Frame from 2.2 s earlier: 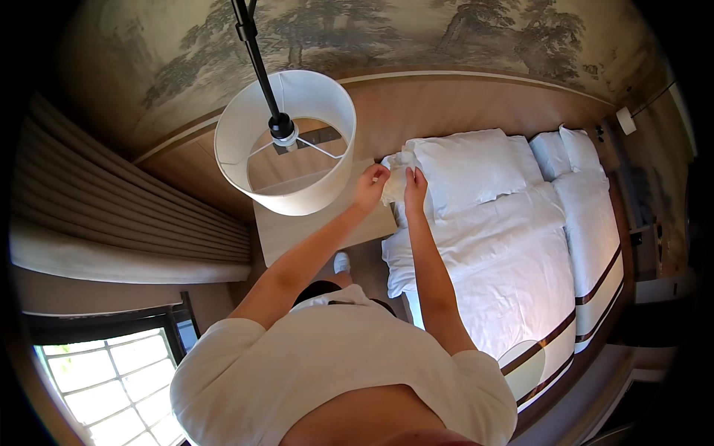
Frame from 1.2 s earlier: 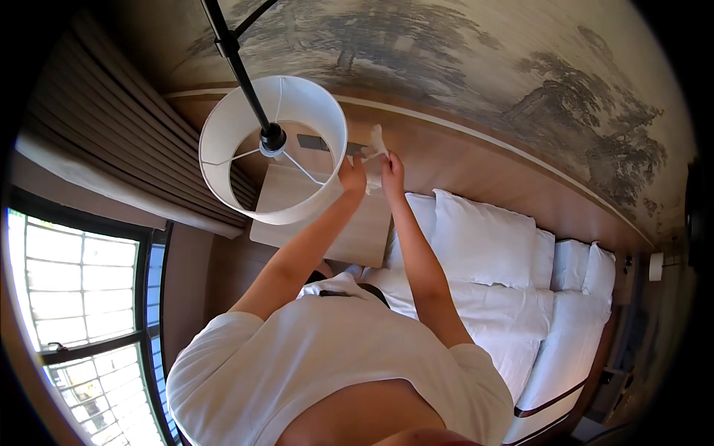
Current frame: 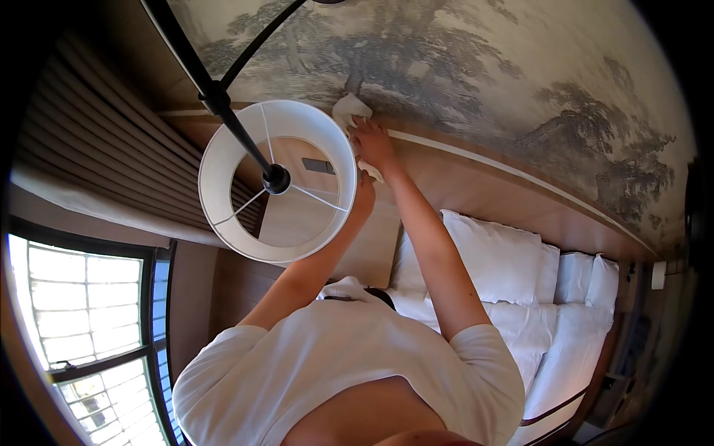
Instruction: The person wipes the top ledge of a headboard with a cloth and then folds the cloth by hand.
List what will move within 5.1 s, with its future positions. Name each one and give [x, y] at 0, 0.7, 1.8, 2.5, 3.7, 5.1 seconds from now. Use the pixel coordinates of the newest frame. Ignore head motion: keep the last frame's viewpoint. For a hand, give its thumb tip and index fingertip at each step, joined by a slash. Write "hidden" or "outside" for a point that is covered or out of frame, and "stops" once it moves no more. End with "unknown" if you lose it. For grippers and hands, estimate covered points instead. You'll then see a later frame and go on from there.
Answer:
white wiping cloth: [353, 114] [393, 147] [405, 147] [449, 161] [455, 167] [459, 156]
left hand: [363, 171]/[358, 157] [372, 171]/[369, 159] [394, 188]/[395, 186] [444, 150]/[442, 144] [440, 151]/[438, 141] [441, 150]/[440, 138]
right hand: [356, 138]/[350, 124] [394, 149]/[398, 135] [404, 156]/[406, 134] [448, 162]/[452, 144] [453, 169]/[464, 148] [456, 158]/[460, 149]

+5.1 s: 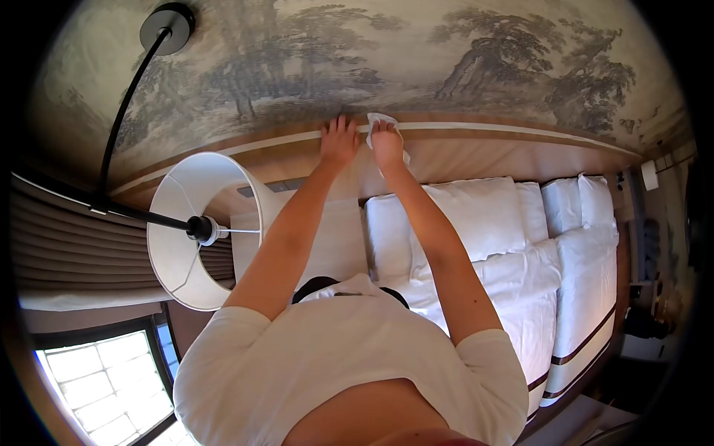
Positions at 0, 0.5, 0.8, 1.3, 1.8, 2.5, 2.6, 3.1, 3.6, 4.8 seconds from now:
white wiping cloth: [380, 132] [382, 135] [384, 132] [379, 137] [416, 154] [386, 158] [411, 152] [406, 147] [387, 155] [401, 150]
right hand: [378, 135]/[379, 125] [379, 138]/[380, 125] [380, 133]/[381, 120] [376, 142]/[377, 131] [427, 141]/[423, 129] [399, 146]/[392, 133] [417, 141]/[412, 130] [411, 140]/[409, 130] [402, 147]/[393, 133] [408, 142]/[400, 129]

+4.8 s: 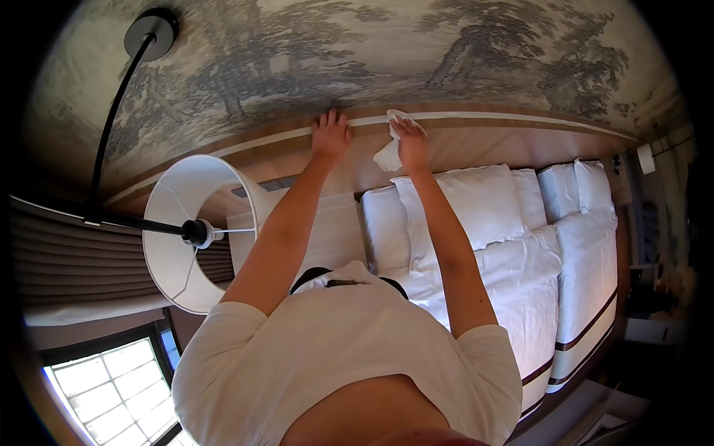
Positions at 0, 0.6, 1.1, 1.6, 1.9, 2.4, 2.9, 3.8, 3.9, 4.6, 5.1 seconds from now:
white wiping cloth: [394, 142] [390, 143] [386, 142] [381, 145] [378, 142] [377, 143] [376, 142] [378, 141] [379, 142] [392, 143] [407, 140]
right hand: [400, 134]/[392, 121] [398, 141]/[391, 123] [393, 134]/[387, 118] [386, 140]/[381, 122] [384, 130]/[379, 113] [384, 133]/[379, 115] [382, 136]/[377, 117] [383, 135]/[378, 116] [384, 136]/[378, 116] [399, 138]/[390, 118] [415, 136]/[407, 116]

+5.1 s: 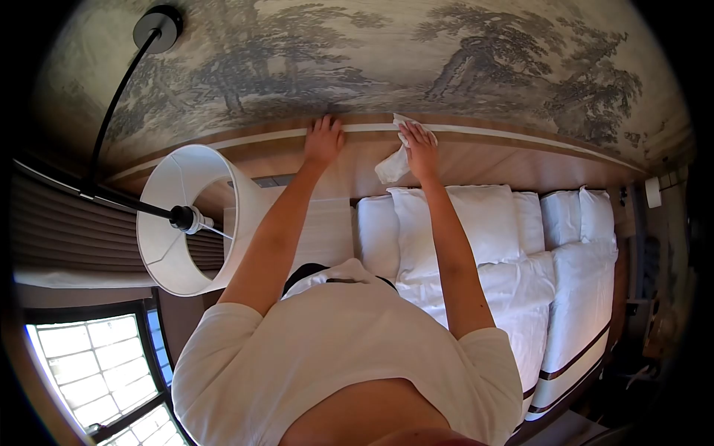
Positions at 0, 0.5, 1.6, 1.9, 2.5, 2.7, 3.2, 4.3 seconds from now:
white wiping cloth: [399, 151] [426, 152] [430, 155] [436, 154] [442, 157] [467, 155] [439, 156] [441, 154]
left hand: [341, 133]/[337, 121] [341, 133]/[337, 122] [341, 133]/[338, 119] [342, 133]/[338, 120] [399, 152]/[401, 132] [404, 148]/[403, 130] [413, 137]/[406, 126] [403, 145]/[402, 127]
right hand: [408, 146]/[402, 126] [434, 145]/[432, 124] [436, 152]/[439, 132] [440, 151]/[446, 132] [451, 152]/[452, 133] [468, 152]/[472, 134] [450, 150]/[452, 131] [450, 143]/[452, 129]

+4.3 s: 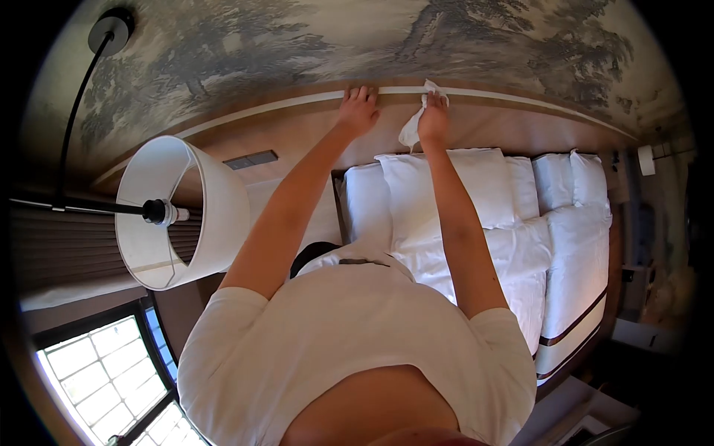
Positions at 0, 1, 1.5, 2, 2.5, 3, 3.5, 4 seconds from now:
white wiping cloth: [418, 117] [354, 168] [329, 241] [379, 333] [399, 410] [396, 429] [394, 439] [412, 440]
left hand: [376, 110]/[374, 91] [344, 167]/[341, 153] [319, 244]/[322, 230] [369, 328]/[374, 322] [387, 411]/[393, 404] [396, 427]/[400, 426] [402, 441]/[408, 439] [419, 438]/[414, 428]
right hand: [428, 105]/[428, 91] [359, 164]/[362, 156] [334, 243]/[336, 237] [386, 339]/[384, 332] [405, 415]/[403, 409] [400, 433]/[399, 427] [399, 445]/[400, 436] outside/[416, 442]

